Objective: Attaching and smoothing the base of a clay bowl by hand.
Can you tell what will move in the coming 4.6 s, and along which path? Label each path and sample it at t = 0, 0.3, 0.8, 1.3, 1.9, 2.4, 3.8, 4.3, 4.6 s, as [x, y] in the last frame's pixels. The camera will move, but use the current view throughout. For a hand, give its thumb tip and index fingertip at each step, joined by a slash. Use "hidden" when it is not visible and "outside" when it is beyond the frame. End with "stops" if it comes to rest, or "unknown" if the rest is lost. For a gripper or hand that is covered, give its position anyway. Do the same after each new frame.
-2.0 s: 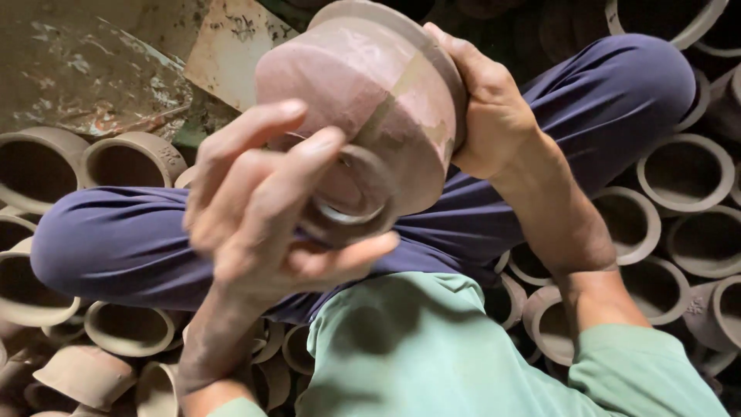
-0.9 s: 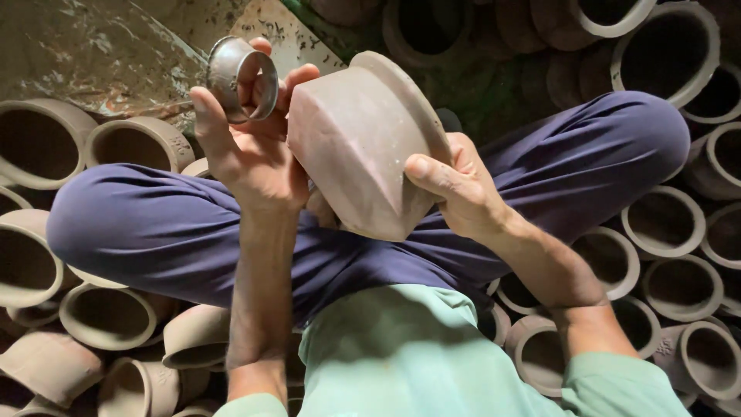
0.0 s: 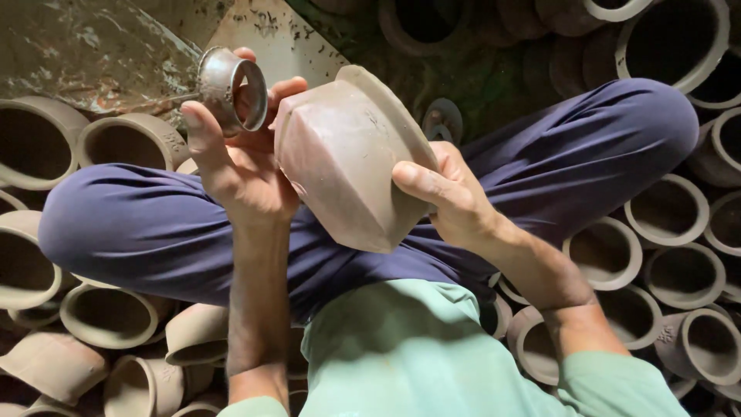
pinkish clay bowl with foot ring: [354, 158] [366, 142] [380, 131] [395, 116] [401, 114] [402, 121] [401, 113] [398, 114] [391, 132]
metal ring scraper: [233, 90] [252, 111] [298, 167] [373, 168] [320, 206] [257, 111] [365, 191] [339, 167] [302, 110]
left hand: [178, 117]/[242, 60] [205, 121]/[269, 97] [282, 207]/[254, 106] [417, 200]/[340, 114] [350, 231]/[303, 171] [201, 129]/[278, 93] [408, 229]/[337, 146] [380, 201]/[310, 128] [311, 139]/[278, 77]
right hand: [409, 169]/[386, 179] [437, 156]/[399, 149] [483, 96]/[430, 98] [505, 100]/[451, 83] [514, 83]/[478, 95] [513, 119]/[449, 107] [498, 113]/[443, 92] [476, 140]/[440, 92] [451, 167]/[418, 129]

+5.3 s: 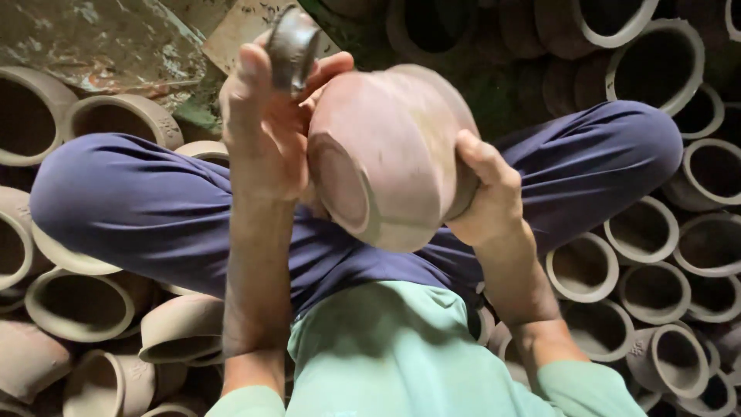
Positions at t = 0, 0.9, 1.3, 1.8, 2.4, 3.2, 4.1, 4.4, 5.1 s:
pinkish clay bowl with foot ring: [391, 156] [413, 115] [422, 129] [421, 144] [414, 145] [420, 128] [421, 124] [446, 139] [458, 132]
metal ring scraper: [294, 51] [389, 191] [366, 136] [313, 102] [322, 60] [379, 150] [292, 76] [270, 100] [382, 179]
left hand: [238, 59]/[307, 43] [423, 225]/[365, 153] [406, 166]/[350, 97] [275, 100]/[319, 93] [329, 65]/[320, 31] [416, 181]/[358, 105] [234, 75]/[295, 56] [225, 126]/[251, 72] [407, 214]/[355, 135]
right hand: [474, 143]/[424, 130] [500, 109]/[447, 86] [490, 152]/[454, 110] [483, 192]/[453, 156] [491, 125]/[444, 110] [491, 152]/[448, 122] [506, 138]/[461, 108] [509, 128]/[471, 113] [511, 125]/[492, 150]

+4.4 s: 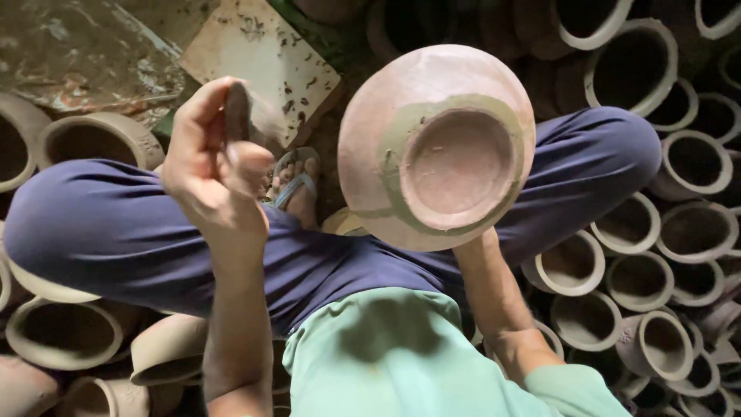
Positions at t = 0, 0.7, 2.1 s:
pinkish clay bowl with foot ring: [437, 147] [448, 140] [351, 151]
metal ring scraper: [252, 120] [370, 195] [274, 89]
left hand: [206, 153]/[234, 92] [397, 229]/[341, 153] [238, 114]/[299, 86]
right hand: [499, 134]/[461, 120] [501, 132]/[483, 157] [453, 153]/[394, 145]

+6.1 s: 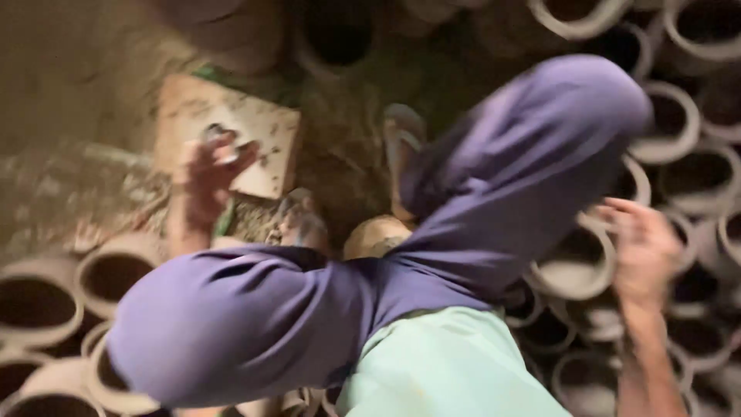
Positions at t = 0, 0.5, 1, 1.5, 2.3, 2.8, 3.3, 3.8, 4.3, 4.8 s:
metal ring scraper: [222, 144] [292, 190] [267, 168] [268, 190] [155, 192] [165, 246] [169, 283] [257, 216] [273, 191] [261, 183]
gray clay bowl with rough rim: [339, 35] [339, 35] [339, 35] [339, 35] [330, 40] [319, 123] [231, 187] [191, 204] stops
left hand: [458, 314]/[466, 257] [282, 185]/[292, 176] [244, 163]/[261, 156] [231, 196]/[248, 183] [157, 203]/[174, 185] [152, 256]/[174, 239] [153, 306]/[171, 267] [247, 227]/[265, 218] [247, 175]/[274, 169] [254, 167]/[277, 165]
right hand: [614, 208]/[609, 203] [542, 188]/[549, 140] [396, 187]/[404, 172] [345, 180]/[335, 161] [317, 91]/[335, 78] [311, 129]/[324, 119] [278, 208]/[264, 211] [241, 209]/[221, 193] [246, 190]/[232, 182] [250, 171]/[243, 169]

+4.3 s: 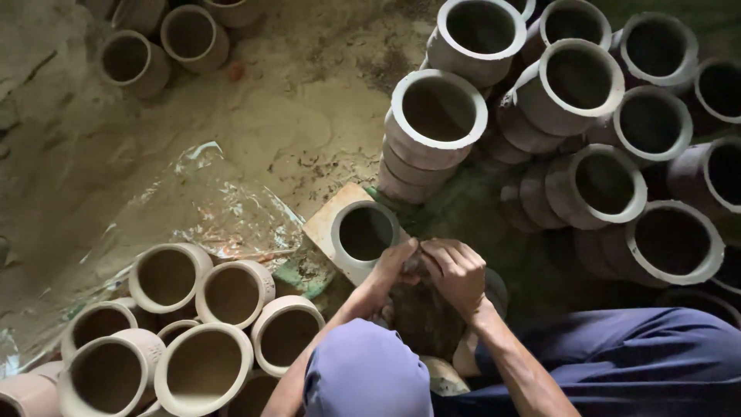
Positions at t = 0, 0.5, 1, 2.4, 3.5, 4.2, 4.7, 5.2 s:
metal ring scraper: [412, 264] [426, 257] [425, 244] [427, 274] [420, 252] [431, 251] [429, 265] [295, 255]
left hand: [412, 242]/[422, 251] [428, 244]/[432, 253] [444, 257]/[434, 232] [436, 291]/[446, 252] [423, 268]/[423, 237] [431, 266]/[430, 234] [426, 283]/[433, 243] [308, 265]/[288, 246]
right hand: [423, 255]/[427, 245] [437, 247]/[438, 244] [443, 240]/[440, 232] [425, 278]/[412, 268] [452, 240]/[446, 232] [436, 242]/[438, 238] [426, 272]/[418, 263] [365, 251]/[372, 216]

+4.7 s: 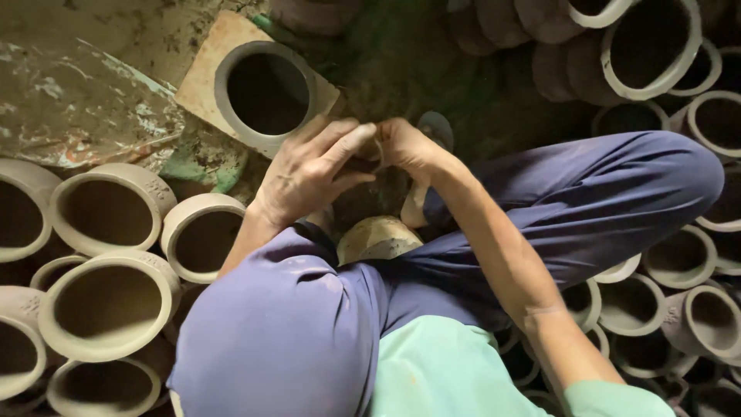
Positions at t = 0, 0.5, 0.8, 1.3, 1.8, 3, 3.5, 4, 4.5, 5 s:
metal ring scraper: [366, 151] [171, 165] [186, 182] [190, 171] [208, 172] [192, 147] [229, 199] [210, 197] [214, 159] [191, 102]
gray clay bowl with rough rim: [266, 94] [267, 100] [268, 102] [264, 97] [216, 128] [217, 129] [211, 128] [205, 131] [222, 122] [222, 126]
left hand: [363, 177]/[367, 124] [195, 178]/[157, 152] [201, 189]/[174, 171] [197, 178]/[181, 158] [212, 173]/[201, 163] [201, 138]/[196, 128] [234, 200]/[224, 190] [212, 199]/[205, 188] [214, 161]/[209, 150] [200, 99]/[199, 91]
right hand: [364, 157]/[353, 145] [283, 139]/[280, 88] [299, 120]/[323, 68] [293, 150]/[272, 128] [260, 196]/[238, 161] [254, 181]/[250, 166] [249, 183]/[242, 158] [223, 128]/[214, 73] [244, 175]/[244, 158] [255, 177]/[254, 166]

